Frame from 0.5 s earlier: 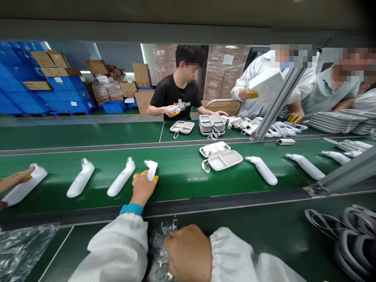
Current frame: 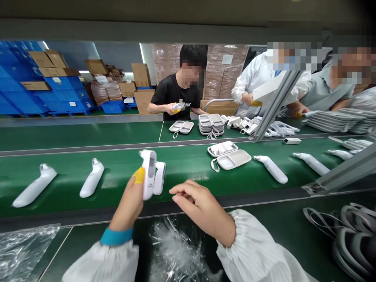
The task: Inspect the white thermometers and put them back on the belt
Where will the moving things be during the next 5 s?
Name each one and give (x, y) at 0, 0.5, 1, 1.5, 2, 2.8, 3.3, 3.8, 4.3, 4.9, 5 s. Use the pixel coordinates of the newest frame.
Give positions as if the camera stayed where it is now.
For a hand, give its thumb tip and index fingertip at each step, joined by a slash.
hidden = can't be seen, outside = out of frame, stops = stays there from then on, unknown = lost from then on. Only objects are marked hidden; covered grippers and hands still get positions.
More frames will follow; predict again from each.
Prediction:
white ear thermometer: (149, 174) (183, 196) (180, 197) (172, 188) (232, 173) stops
white ear thermometer: (92, 179) (92, 179) (92, 179) (92, 179) (92, 179) (178, 195) (179, 196) (175, 188) (172, 173) (185, 171) (189, 170)
white ear thermometer: (35, 186) (35, 186) (35, 186) (35, 186) (35, 186) (35, 186) (35, 186) (35, 186) (35, 186) (176, 195) (177, 198)
left hand: (144, 171)/(151, 175) (173, 192)/(177, 185) (173, 192)/(175, 185) (168, 187)/(167, 178) (163, 172)/(152, 166) (172, 192)/(174, 180) (174, 194)/(174, 180) (172, 193)/(169, 179) (173, 176)/(166, 170) (169, 185)/(174, 179) (172, 190)/(176, 183)
right hand: (177, 199)/(170, 199) (177, 202)/(187, 197) (174, 202)/(188, 198) (190, 191)/(189, 196) (175, 254)/(178, 254) (176, 202)/(187, 198) (175, 204)/(188, 196) (187, 196)/(186, 203) unknown

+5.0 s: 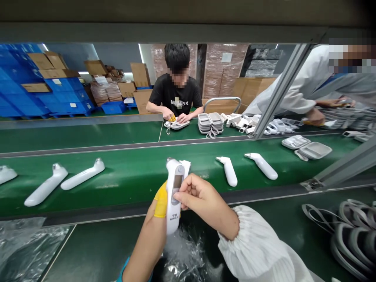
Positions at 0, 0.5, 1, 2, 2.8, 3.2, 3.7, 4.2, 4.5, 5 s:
white ear thermometer: (174, 195) (176, 196) (171, 192) (176, 108) stops
white ear thermometer: (83, 175) (83, 175) (83, 175) (135, 168) (177, 191) (176, 191) (168, 181) (176, 174) stops
white ear thermometer: (46, 186) (46, 186) (46, 186) (46, 186) (46, 186) (46, 186) (46, 186) (46, 186) (158, 170) (178, 191)
left hand: (169, 187)/(174, 181) (172, 192)/(173, 182) (164, 191)/(166, 180) (135, 171)/(130, 167) (168, 193)/(170, 182) (169, 194)/(171, 183) (160, 185)/(160, 175) (168, 173)/(160, 168) (158, 171)/(159, 169) (171, 194)/(172, 183)
right hand: (174, 197)/(182, 196) (174, 202)/(184, 197) (178, 197)/(180, 201) (182, 204)/(180, 212) (175, 196)/(184, 193) (174, 196)/(186, 191) (194, 187)/(192, 191) (178, 239)/(183, 242) (181, 195)/(178, 197) (174, 199)/(185, 196)

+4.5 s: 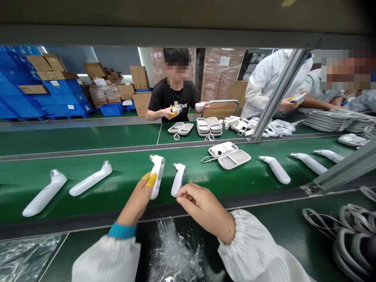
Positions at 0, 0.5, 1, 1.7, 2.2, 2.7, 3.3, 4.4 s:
white ear thermometer: (156, 175) (180, 202) (178, 202) (149, 183) (259, 170) stops
white ear thermometer: (91, 179) (91, 179) (91, 179) (91, 179) (148, 169) (174, 198) (173, 198) hidden
left hand: (156, 176)/(158, 173) (169, 200)/(170, 188) (168, 199)/(170, 187) (147, 181)/(150, 175) (148, 174)/(143, 167) (167, 194)/(174, 188) (168, 198)/(170, 189) unknown
right hand: (180, 201)/(176, 203) (173, 206)/(184, 203) (172, 207)/(184, 200) (191, 206)/(188, 210) (175, 241)/(179, 248) (175, 201)/(180, 201) (172, 205)/(182, 200) (171, 267)/(172, 260)

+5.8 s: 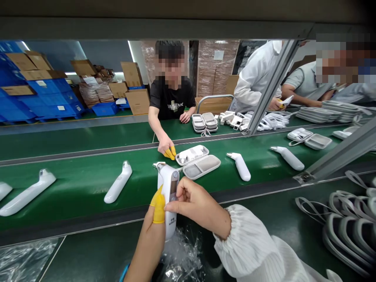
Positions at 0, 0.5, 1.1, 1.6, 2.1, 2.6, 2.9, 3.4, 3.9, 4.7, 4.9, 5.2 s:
white ear thermometer: (169, 201) (166, 196) (297, 155) stops
white ear thermometer: (119, 183) (119, 183) (149, 170) (165, 196) (173, 200) (170, 199) (164, 192) (143, 173) (245, 164) stops
white ear thermometer: (28, 193) (28, 193) (28, 193) (28, 193) (28, 193) (28, 193) (28, 193) (28, 193) (132, 171) (169, 198) (171, 198) (165, 192)
left hand: (164, 195)/(165, 186) (162, 194)/(161, 184) (160, 174)/(152, 168) (157, 188)/(167, 187) (168, 192)/(172, 187) (164, 194)/(167, 185) (162, 195)/(163, 182) (151, 178)/(146, 174) (137, 171)/(140, 171) (164, 197)/(165, 187) (166, 199)/(166, 187) (163, 196)/(163, 183)
right hand: (166, 207)/(179, 199) (182, 193)/(181, 199) (175, 243)/(180, 247) (173, 195)/(173, 195) (169, 203)/(179, 200) (171, 200)/(179, 198) (176, 202)/(176, 207) (174, 249)/(172, 241) (175, 203)/(174, 207) (168, 203)/(179, 198) (167, 204)/(181, 197) (174, 200)/(175, 205)

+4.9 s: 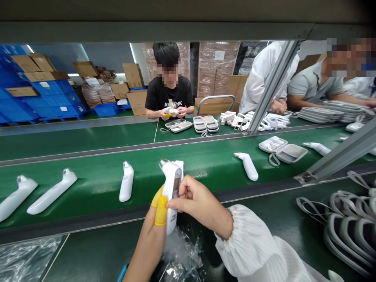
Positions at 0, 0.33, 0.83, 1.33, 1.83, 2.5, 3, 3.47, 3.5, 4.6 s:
white ear thermometer: (172, 197) (167, 191) (124, 179) (187, 172) stops
white ear thermometer: (126, 182) (126, 182) (126, 182) (156, 175) (170, 201) (170, 200) (161, 189) (165, 180) stops
left hand: (167, 198)/(167, 187) (164, 196)/(164, 183) (131, 180)/(129, 180) (164, 174)/(161, 172) (166, 193)/(169, 184) (164, 196)/(166, 184) (155, 186)/(153, 175) (161, 173)/(151, 167) (159, 174)/(149, 167) unknown
right hand: (168, 203)/(182, 197) (175, 200)/(176, 204) (177, 256)/(175, 251) (176, 209)/(178, 214) (169, 203)/(178, 198) (169, 204)/(180, 198) (190, 192)/(188, 195) (180, 248)/(186, 254) (181, 240)/(186, 246) (167, 209)/(180, 201)

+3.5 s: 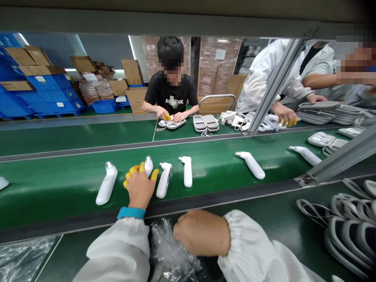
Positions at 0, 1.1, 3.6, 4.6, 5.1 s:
white ear thermometer: (107, 184) (107, 184) (168, 159) (141, 187) (148, 196)
right hand: (180, 242)/(185, 249) (167, 211)/(181, 203) (161, 260)/(165, 256) (164, 257)/(170, 258) (169, 212)/(165, 212)

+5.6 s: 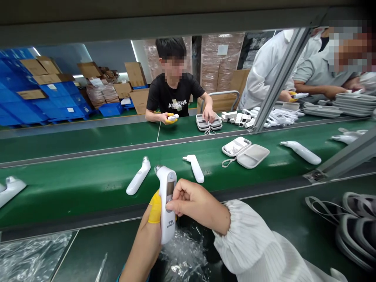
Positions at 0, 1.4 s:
white ear thermometer: (167, 204) (129, 178)
left hand: (161, 195)/(168, 190) (135, 175)/(131, 177)
right hand: (166, 207)/(175, 202) (183, 262)/(177, 257)

